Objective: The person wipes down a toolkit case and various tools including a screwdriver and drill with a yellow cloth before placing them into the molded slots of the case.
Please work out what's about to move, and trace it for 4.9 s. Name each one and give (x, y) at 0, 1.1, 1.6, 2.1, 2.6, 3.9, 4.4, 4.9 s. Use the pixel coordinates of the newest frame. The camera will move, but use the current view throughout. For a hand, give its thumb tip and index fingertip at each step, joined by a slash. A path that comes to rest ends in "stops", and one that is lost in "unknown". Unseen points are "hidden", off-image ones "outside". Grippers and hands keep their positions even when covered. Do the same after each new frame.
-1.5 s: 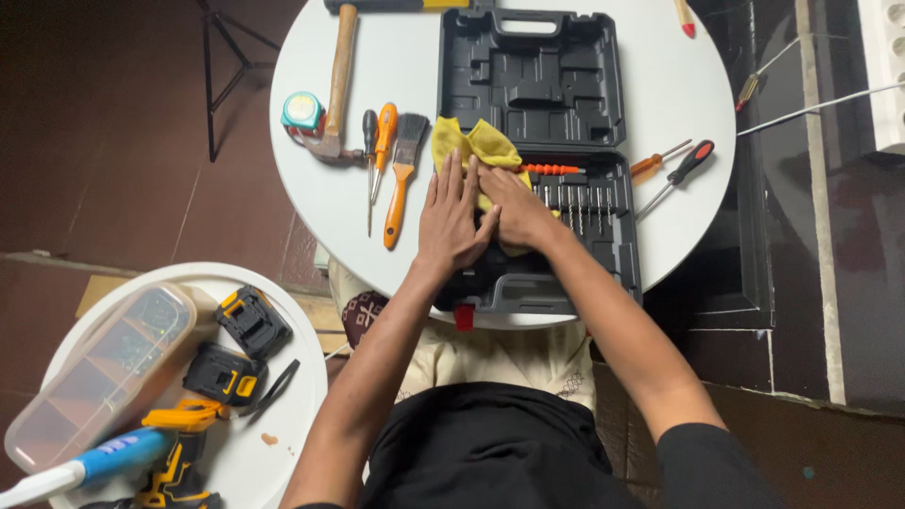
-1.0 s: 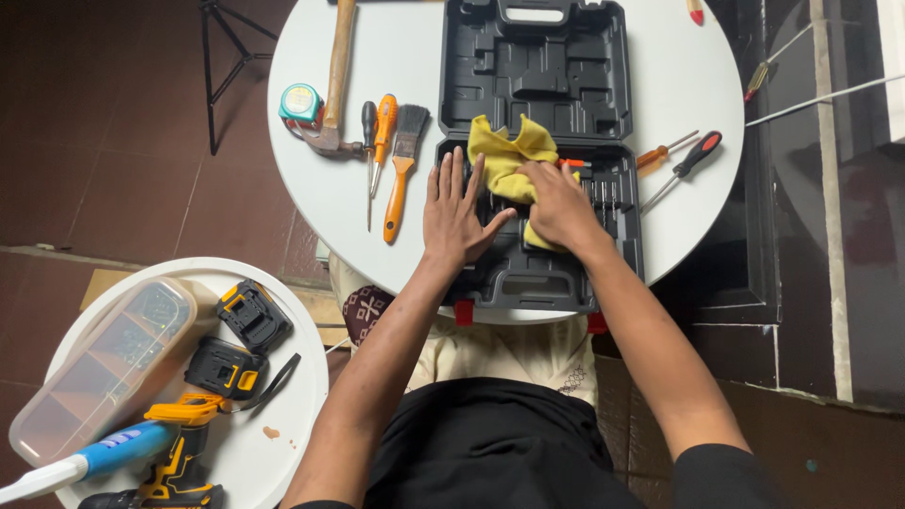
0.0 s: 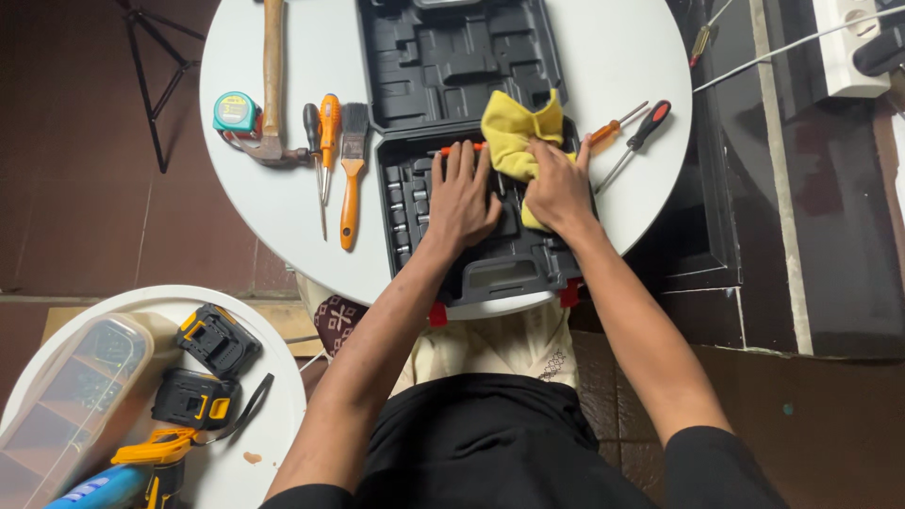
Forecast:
yellow cloth: (520, 134) (624, 124) (566, 186) (602, 173) (571, 162) (570, 230) (564, 119) (519, 151)
left hand: (494, 196)/(480, 144) (490, 194)/(478, 142) (529, 199)/(538, 174) (546, 198)/(539, 171) (534, 195)/(538, 168) (542, 190)/(531, 164) (497, 168)/(489, 137) (488, 196)/(466, 126)
right hand: (541, 177)/(534, 143) (632, 139)/(633, 116) (563, 221)/(557, 199) (624, 177)/(626, 160) (562, 201)/(559, 170) (568, 251)/(584, 235) (553, 171)/(569, 139) (497, 182)/(496, 165)

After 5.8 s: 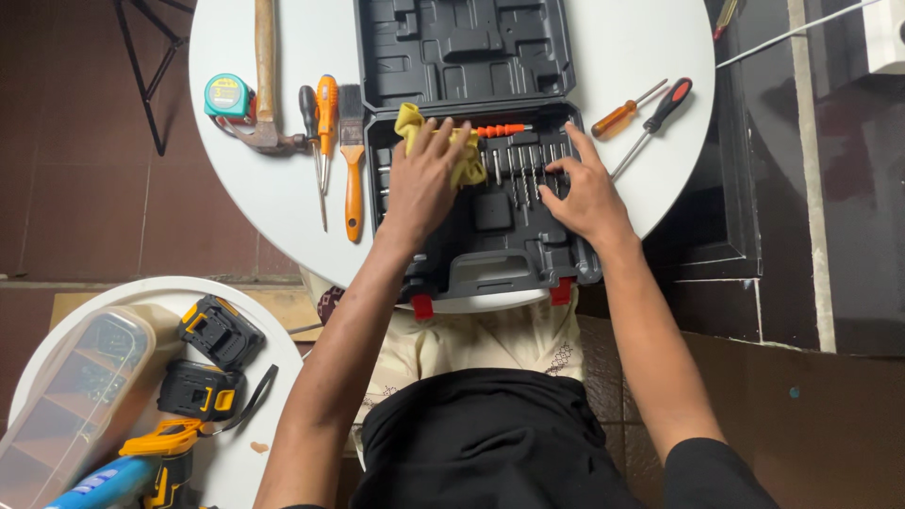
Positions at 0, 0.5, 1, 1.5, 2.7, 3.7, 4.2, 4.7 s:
yellow cloth: (441, 146) (458, 191) (463, 191) (466, 225) (492, 179) (500, 169) (553, 232) (535, 259)
left hand: (454, 168)/(464, 122) (454, 214)/(460, 186) (484, 232)/(480, 190) (464, 239)/(448, 229) (517, 225)/(508, 184) (503, 189)/(462, 143) (511, 200)/(513, 180) (520, 206)/(539, 171)
right hand: (542, 189)/(550, 175) (547, 190)/(544, 179) (544, 189)/(543, 174) (541, 193)/(544, 177) (559, 196)/(544, 176) (542, 196)/(544, 169) (567, 263)/(556, 218) (511, 289)/(530, 251)

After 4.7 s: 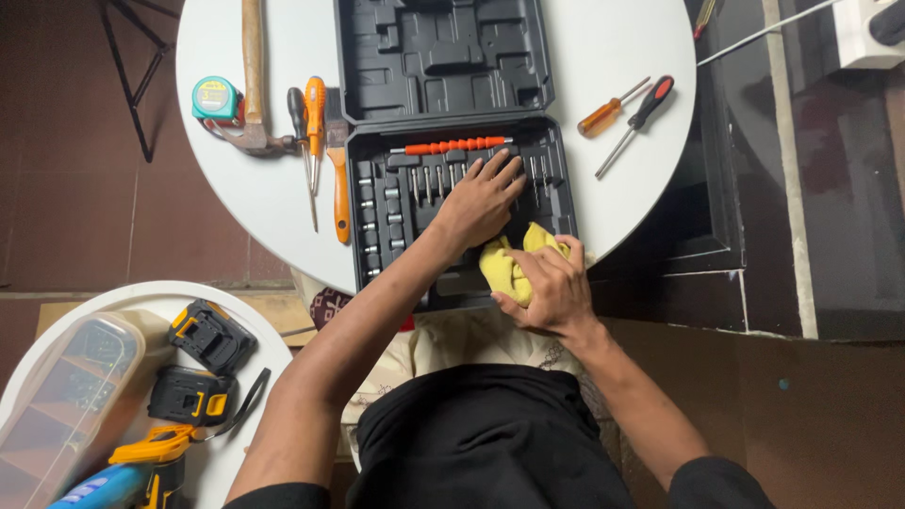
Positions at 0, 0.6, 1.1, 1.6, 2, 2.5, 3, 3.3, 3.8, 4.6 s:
yellow cloth: (516, 263) (555, 252) (532, 160) (552, 187) (531, 117) (551, 180) (550, 132) (565, 186) (586, 277) (460, 281)
left hand: (503, 212)/(520, 177) (516, 212)/(514, 172) (505, 197)/(515, 175) (512, 196)/(512, 170) (519, 206)/(509, 160) (488, 204)/(454, 122) (517, 214)/(512, 169) (506, 206)/(511, 169) (510, 201)/(506, 158) (408, 317)/(394, 255)
right hand: (493, 293)/(512, 255) (532, 276)/(548, 253) (523, 170)/(531, 145) (531, 201)/(543, 191) (530, 145)/(538, 114) (483, 169)/(473, 145) (545, 148)/(532, 123) (567, 195)/(552, 182) (582, 298)/(576, 283) (430, 323)/(387, 311)

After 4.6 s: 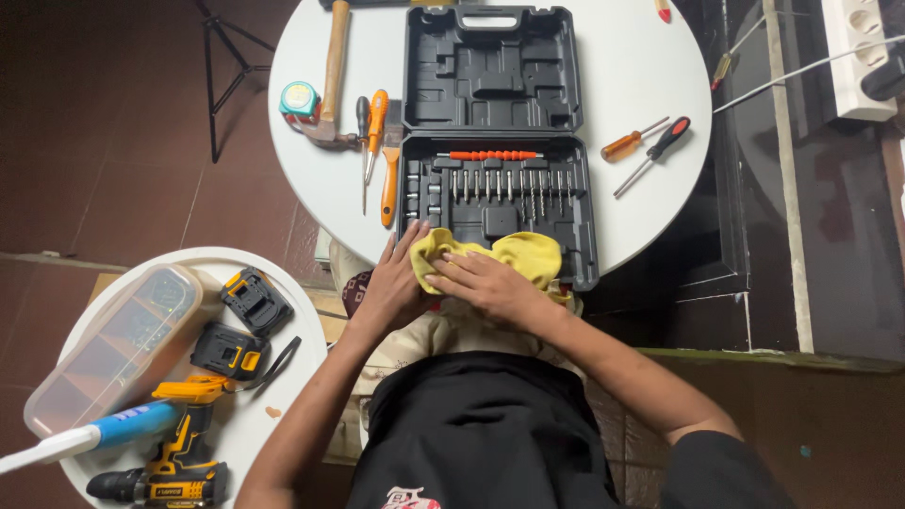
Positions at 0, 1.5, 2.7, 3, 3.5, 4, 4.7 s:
yellow cloth: (492, 257) (562, 290) (490, 138) (460, 128) (516, 120) (529, 139) (490, 196)
left hand: (439, 294)/(436, 234) (412, 286)/(447, 261) (434, 240)/(434, 189) (436, 171)/(416, 132) (454, 172)/(428, 131) (443, 169)/(431, 133) (410, 180)/(429, 140)
right hand: (459, 295)/(426, 273) (595, 316)/(584, 310) (524, 153)/(508, 112) (444, 155)/(409, 119) (543, 143)/(513, 134) (565, 145)/(544, 113) (479, 228)/(446, 221)

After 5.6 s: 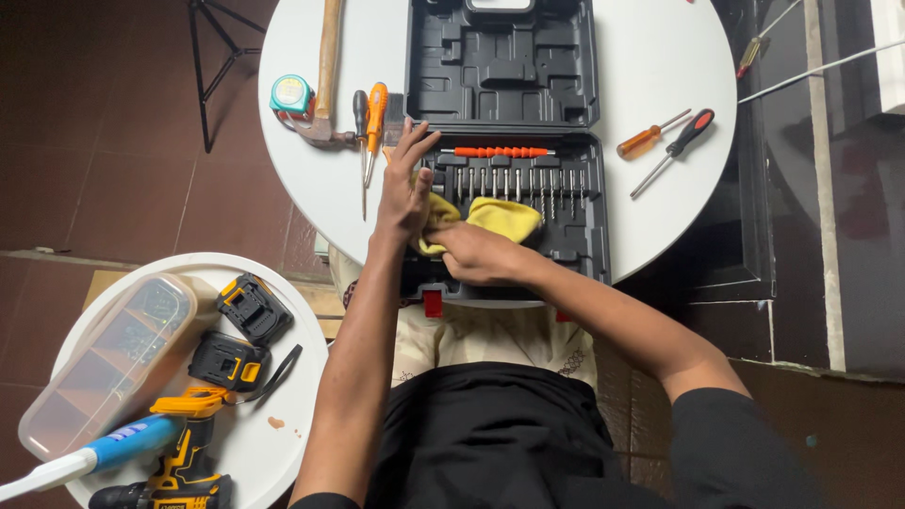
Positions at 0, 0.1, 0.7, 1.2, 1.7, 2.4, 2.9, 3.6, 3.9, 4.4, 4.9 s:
yellow cloth: (481, 222) (477, 231) (647, 160) (695, 190) (630, 186) (616, 186) (593, 200) stops
orange-handled paintbrush with black bristles: (392, 141) (392, 141) (392, 141) (392, 141) (392, 141) (392, 141) (392, 141) (375, 151) (355, 160) (410, 190) (446, 213)
left hand: (428, 171)/(437, 135) (425, 168)/(440, 136) (559, 220)/(562, 156) (559, 234)/(565, 200) (535, 251)/(530, 211) (531, 258)/(525, 225) (372, 199)/(362, 192) (375, 208)/(372, 207) (374, 216)/(368, 214) (454, 302)/(375, 207) (440, 313)/(374, 212)
right hand: (448, 253)/(427, 240) (455, 257)/(428, 243) (702, 149)/(668, 120) (733, 183)/(726, 159) (607, 219)/(615, 209) (598, 218)/(612, 198) (469, 226)/(469, 203) (413, 247)/(410, 222) (378, 224)/(365, 180) (433, 214)/(419, 187) (471, 235)/(451, 226)

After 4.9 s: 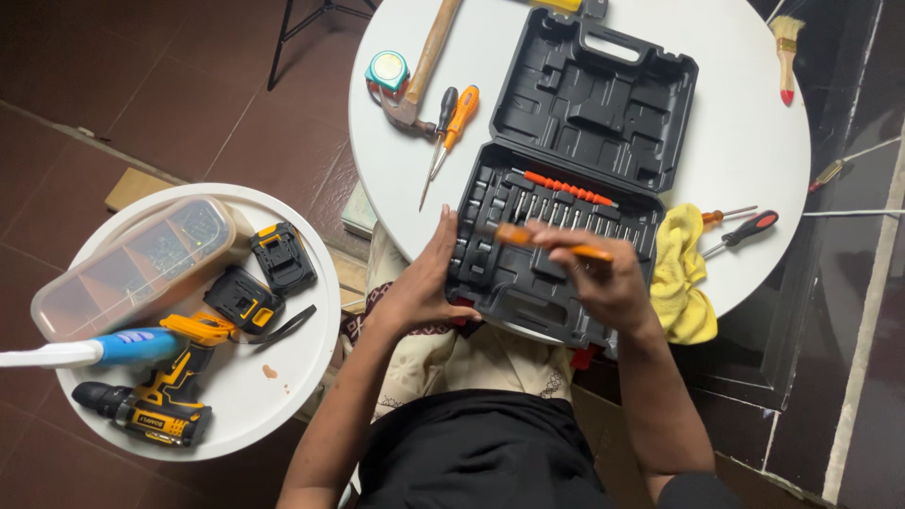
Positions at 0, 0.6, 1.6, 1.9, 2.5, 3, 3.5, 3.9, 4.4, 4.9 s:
orange-handled paintbrush with black bristles: (537, 239) (510, 282) (556, 213) (565, 194) (572, 213) (594, 258) (584, 266) (613, 282) (604, 295) (688, 280)
left hand: (477, 323)/(445, 209) (464, 300)/(437, 205) (462, 302)/(448, 225) (457, 302)/(440, 221) (512, 308)/(487, 228) (553, 341)/(517, 249) (563, 352)/(544, 260) (565, 350)/(546, 265) (583, 360)/(568, 262) (605, 365)/(586, 261)
right hand: (545, 263)/(528, 248) (522, 294)/(515, 283) (573, 188)/(563, 192) (584, 202)/(578, 197) (582, 244)/(575, 220) (635, 248)/(617, 243) (588, 282)/(588, 267) (639, 281)/(622, 277) (609, 319)/(610, 306) (732, 311)/(708, 294)

